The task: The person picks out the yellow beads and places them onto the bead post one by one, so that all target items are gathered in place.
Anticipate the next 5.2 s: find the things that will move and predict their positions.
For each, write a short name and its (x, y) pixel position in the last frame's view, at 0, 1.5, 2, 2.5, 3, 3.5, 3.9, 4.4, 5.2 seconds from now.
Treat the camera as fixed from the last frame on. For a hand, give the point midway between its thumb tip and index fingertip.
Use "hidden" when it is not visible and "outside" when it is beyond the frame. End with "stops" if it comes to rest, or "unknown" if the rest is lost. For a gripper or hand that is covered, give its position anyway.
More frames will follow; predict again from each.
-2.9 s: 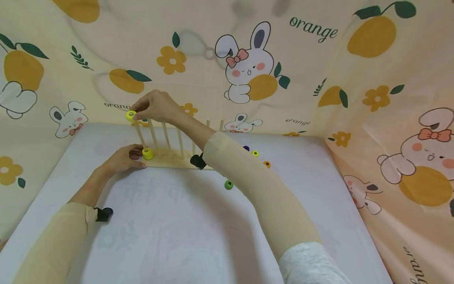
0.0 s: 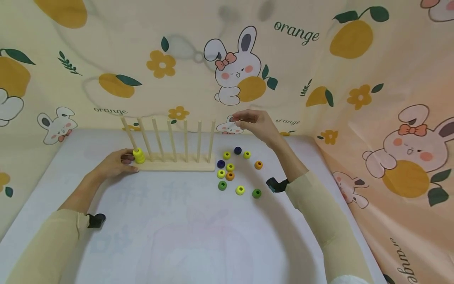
yellow bead: (247, 155) (247, 155) (246, 155) (246, 155) (249, 150) (253, 141) (253, 131) (246, 115) (213, 99)
right hand: (239, 120) (255, 151) (251, 154) (251, 154) (254, 150) (256, 140) (257, 131) (249, 115) (215, 100)

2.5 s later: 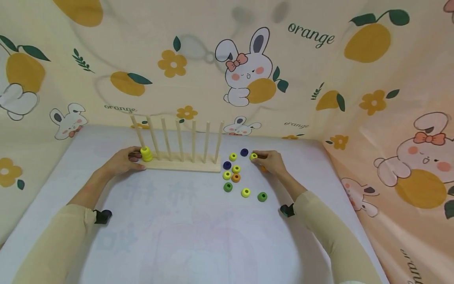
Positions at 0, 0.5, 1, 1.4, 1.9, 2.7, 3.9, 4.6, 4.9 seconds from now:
yellow bead: (253, 157) (257, 152) (262, 143) (262, 133) (255, 117) (223, 99) (157, 99) (130, 109) (127, 111)
right hand: (258, 156) (261, 152) (264, 142) (265, 133) (258, 117) (225, 101) (161, 100) (135, 111) (133, 113)

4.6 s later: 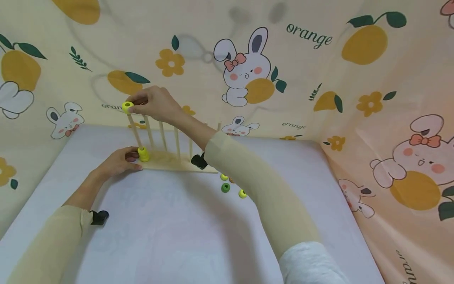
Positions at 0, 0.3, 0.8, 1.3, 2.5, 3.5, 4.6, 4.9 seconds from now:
yellow bead: (128, 106) (125, 109) (129, 116) (141, 145) stops
right hand: (133, 109) (131, 111) (134, 117) (134, 111) (187, 100) (230, 132) (255, 174) (254, 182)

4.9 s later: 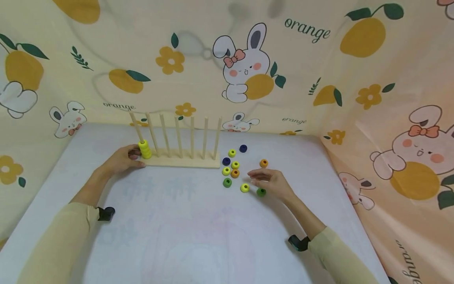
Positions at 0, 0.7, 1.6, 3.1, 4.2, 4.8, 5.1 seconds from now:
yellow bead: (245, 188) (245, 188) (245, 174) (231, 115) (188, 99) (164, 96) (149, 96)
right hand: (255, 178) (248, 187) (249, 174) (233, 115) (192, 100) (167, 96) (154, 97)

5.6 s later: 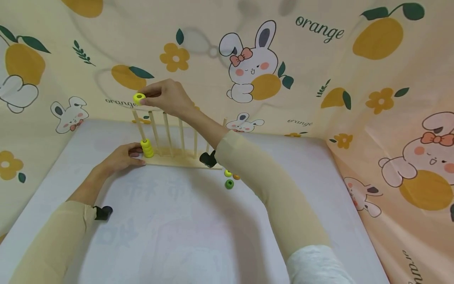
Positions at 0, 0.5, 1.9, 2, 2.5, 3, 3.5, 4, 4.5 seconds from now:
yellow bead: (139, 99) (132, 105) (144, 138) stops
right hand: (144, 99) (137, 104) (141, 102) (141, 99) (165, 91) (197, 89) (222, 99) (238, 117) (243, 135)

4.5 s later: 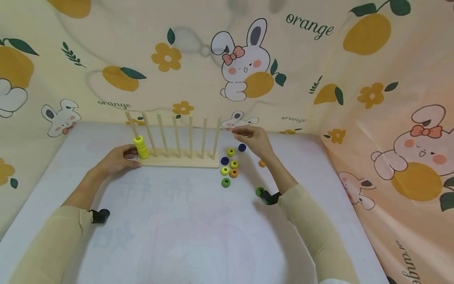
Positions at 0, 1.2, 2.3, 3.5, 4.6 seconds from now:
yellow bead: (231, 152) (231, 152) (233, 149) (234, 122) (205, 96)
right hand: (238, 133) (238, 150) (235, 148) (236, 121) (208, 96)

